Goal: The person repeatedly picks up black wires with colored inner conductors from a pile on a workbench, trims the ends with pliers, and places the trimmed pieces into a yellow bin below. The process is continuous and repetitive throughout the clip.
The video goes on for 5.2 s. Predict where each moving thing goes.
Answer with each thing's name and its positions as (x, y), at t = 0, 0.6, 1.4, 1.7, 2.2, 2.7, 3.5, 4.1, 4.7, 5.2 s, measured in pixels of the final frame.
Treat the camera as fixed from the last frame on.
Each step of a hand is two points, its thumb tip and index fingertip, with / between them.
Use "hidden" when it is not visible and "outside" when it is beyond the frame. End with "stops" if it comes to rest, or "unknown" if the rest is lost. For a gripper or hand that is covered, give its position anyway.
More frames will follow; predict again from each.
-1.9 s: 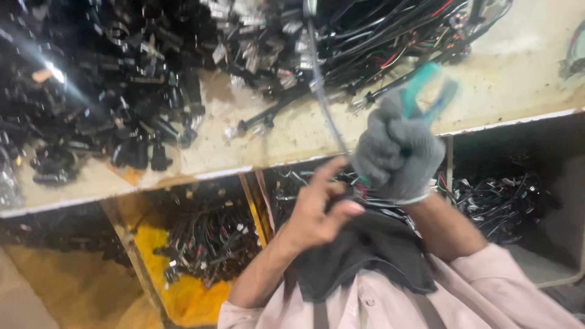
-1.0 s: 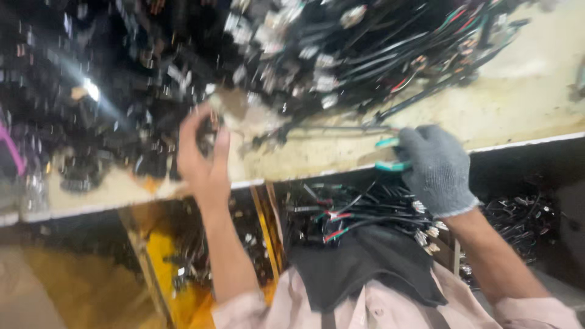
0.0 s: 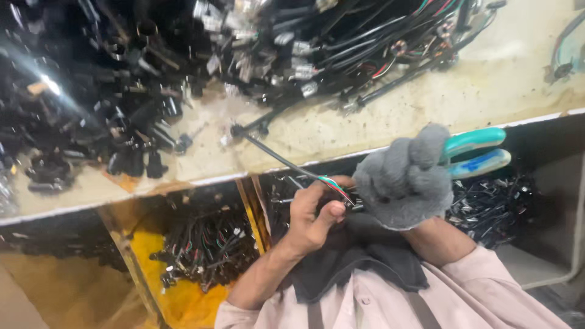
teal-handled pliers: (457, 157) (491, 155) (398, 121) (379, 118) (412, 112) (385, 160) (361, 136) (419, 178) (333, 110) (352, 146)
black cable with connector: hidden hidden hidden hidden hidden (294, 122) (277, 118) (281, 135) (405, 219) hidden
black ignition switch barrel: hidden hidden hidden (205, 108) (107, 153) (267, 152) (312, 189) (326, 193) hidden hidden
left hand: (343, 202)/(349, 180) (342, 203)/(355, 169) (230, 97)/(211, 64) (211, 118)/(197, 102) (128, 147)/(83, 136) (282, 146)/(269, 129) (326, 200)/(329, 174) (345, 199)/(340, 176) (327, 215)/(329, 178) (212, 64)/(194, 31)
right hand: (413, 172)/(417, 167) (407, 174)/(409, 156) (395, 114)/(390, 94) (377, 114)/(378, 93) (406, 109)/(398, 81) (387, 155)/(378, 133) (360, 144)/(349, 123) (363, 179)/(365, 172) (323, 105)/(331, 92) (354, 148)/(358, 135)

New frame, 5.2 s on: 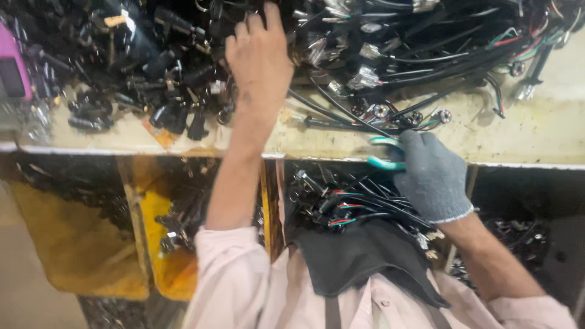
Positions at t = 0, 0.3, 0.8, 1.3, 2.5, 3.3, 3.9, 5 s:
teal-handled pliers: (393, 154) (425, 149) (453, 204) (519, 212) (401, 163) (451, 178) (383, 248) (528, 213)
black cable with connector: (343, 110) (350, 107) (362, 138) (324, 156) hidden hidden hidden hidden
black cable with connector: hidden hidden hidden hidden (342, 119) (329, 146) (318, 146) (367, 130)
black ignition switch barrel: hidden (246, 73) (357, 183) (365, 205) hidden hidden hidden hidden
black ignition switch barrel: hidden hidden hidden hidden hidden (362, 203) (355, 203) (378, 198)
left hand: (276, 41)/(269, 2) (274, 86)/(255, 65) (369, 188)/(379, 166) (373, 208)/(376, 186) (251, 61)/(238, 47) (371, 216)/(387, 193) (369, 210)/(371, 187) (391, 208)/(394, 182)
right hand: (394, 156)/(403, 144) (412, 152)/(416, 140) (405, 182)/(409, 171) (470, 209)/(464, 211) (401, 163)/(398, 145) (433, 186)/(437, 186) (373, 213)/(373, 204) (436, 207)/(446, 190)

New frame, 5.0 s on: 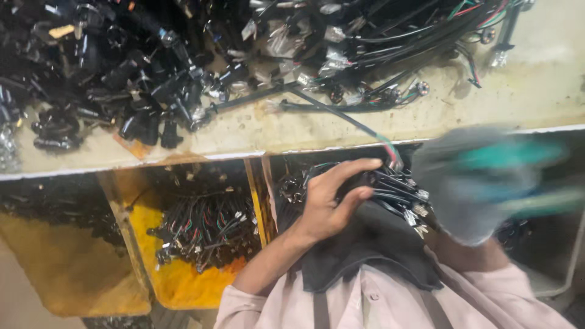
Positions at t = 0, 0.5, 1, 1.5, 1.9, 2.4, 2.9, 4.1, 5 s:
teal-handled pliers: (498, 175) (396, 162) (413, 169) (471, 121) (388, 164) (390, 133) (378, 209) (337, 86) (371, 84)
black cable with connector: (338, 113) (336, 112) (326, 119) (354, 145) hidden hidden hidden hidden hidden
black cable with connector: hidden hidden hidden hidden (356, 96) (342, 96) (319, 123) hidden hidden
black ignition switch barrel: (358, 181) (332, 141) (356, 180) hidden hidden hidden hidden hidden hidden
black ignition switch barrel: hidden hidden hidden hidden hidden (214, 94) (335, 186) hidden hidden
left hand: (372, 190)/(372, 163) (336, 144)/(342, 122) (367, 186)/(363, 163) (361, 211)/(392, 176) (241, 66)/(205, 46) (203, 87)/(216, 67) (349, 189)/(352, 167) (244, 64)/(230, 36) (354, 164)/(342, 133)
right hand: (410, 182)/(418, 164) (392, 167)/(403, 147) (385, 171)/(383, 154) (411, 121)/(419, 103) (385, 137)/(387, 124) (384, 131)/(392, 113) (363, 194)/(357, 182) (355, 95)/(348, 85) (367, 90)/(373, 75)

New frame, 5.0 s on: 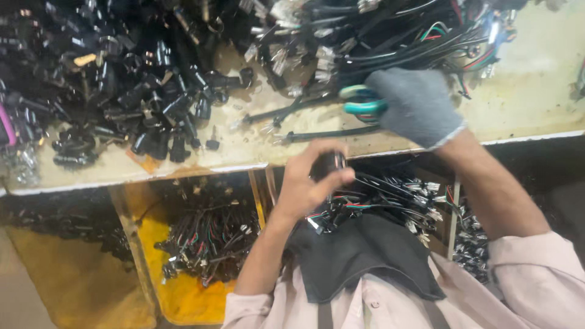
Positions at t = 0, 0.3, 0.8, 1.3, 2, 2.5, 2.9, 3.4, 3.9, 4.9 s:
teal-handled pliers: (367, 101) (399, 124) (350, 146) (355, 229) (402, 165) (438, 191) (456, 123) (358, 130) (413, 125) (412, 193)
black cable with connector: (297, 107) (297, 107) (298, 124) (300, 141) (315, 137) (311, 136) (316, 138) (323, 143) (377, 194) hidden
black cable with connector: hidden hidden hidden hidden hidden hidden hidden hidden (351, 83) (332, 113)
black ignition switch barrel: (328, 165) (331, 145) (305, 163) (336, 186) (353, 187) (349, 186) (351, 199) (360, 208) hidden hidden
left hand: (354, 175)/(342, 146) (346, 149)/(334, 130) (321, 161)/(321, 157) (347, 189)/(358, 169) (361, 190)/(362, 168) (355, 184)/(362, 172) (351, 203)/(364, 191) (355, 206)/(376, 183) (351, 213)/(356, 191) (343, 203)/(342, 179)
right hand: (364, 106)/(369, 92) (394, 131)/(401, 122) (372, 151)/(370, 133) (368, 210)/(356, 197) (373, 179)/(369, 169) (398, 191)/(402, 183) (432, 148)/(434, 154) (341, 135)/(339, 134) (398, 132)/(399, 114) (366, 188)/(379, 184)

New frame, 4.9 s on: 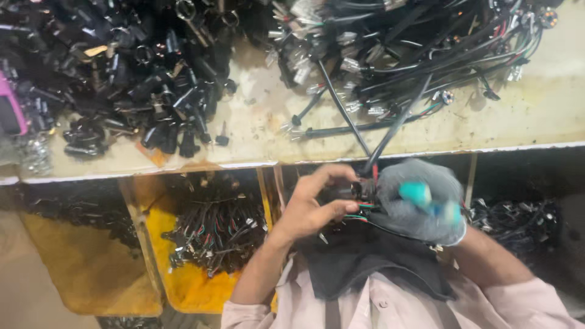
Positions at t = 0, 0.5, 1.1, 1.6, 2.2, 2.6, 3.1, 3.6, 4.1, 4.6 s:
teal-handled pliers: (426, 201) (494, 183) (420, 46) (397, 138) (397, 162) (394, 161) (441, 126) (405, 169) (492, 117) (436, 38)
black cable with connector: (346, 114) (342, 108) (408, 176) hidden hidden hidden hidden hidden hidden hidden
black cable with connector: hidden hidden hidden hidden (381, 115) (381, 115) (397, 113) (380, 117) (379, 118) (463, 176)
black ignition switch barrel: hidden hidden hidden hidden (316, 172) (319, 165) (349, 170) (364, 157) (357, 155) hidden
left hand: (353, 206)/(352, 181) (365, 203)/(360, 173) (398, 257)/(421, 212) (298, 108)/(268, 86) (336, 178)/(326, 150) (334, 160)/(336, 157) (362, 174)/(372, 158) (378, 153)/(384, 151) (370, 155)/(377, 145) (403, 236)/(423, 204)
right hand: (377, 192)/(391, 189) (423, 188)/(424, 193) (385, 65)/(388, 46) (397, 136)/(400, 112) (396, 152)/(392, 128) (406, 153)/(405, 138) (404, 142)/(404, 125) (389, 154)/(391, 145) (454, 117)/(449, 133) (406, 62)/(408, 50)

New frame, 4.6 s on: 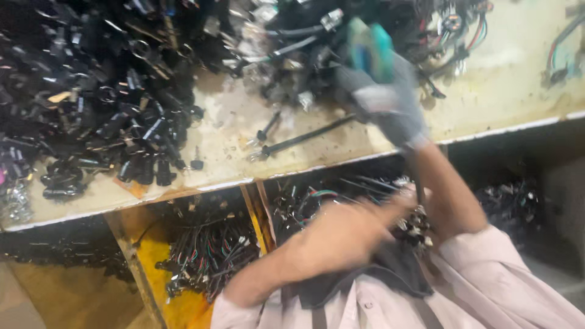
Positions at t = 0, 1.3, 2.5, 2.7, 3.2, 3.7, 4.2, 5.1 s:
teal-handled pliers: (369, 51) (391, 136) (346, 73) (363, 118) (384, 135) (390, 138) (391, 125) (478, 188)
black cable with connector: hidden (340, 107) (352, 189) (402, 233) hidden hidden hidden hidden
black cable with connector: (320, 132) (320, 132) (320, 132) (320, 132) (320, 132) (320, 139) (315, 128) (302, 178)
black ignition switch barrel: hidden (199, 136) (385, 253) hidden hidden hidden hidden hidden
black ignition switch barrel: hidden hidden hidden hidden hidden (328, 272) (338, 230) (338, 217)
left hand: (377, 237)/(392, 203) (218, 142)/(208, 118) (381, 246)/(396, 212) (330, 221)/(333, 201) (196, 32)/(185, 8) (327, 282)/(343, 261) (339, 233)/(356, 226) (354, 221)/(352, 196)
right hand: (347, 75)/(348, 64) (387, 138)/(391, 130) (319, 101)/(314, 93) (355, 110)/(348, 89) (389, 132)/(381, 106) (394, 137)/(391, 123) (384, 130)/(393, 107) (424, 202)/(421, 202)

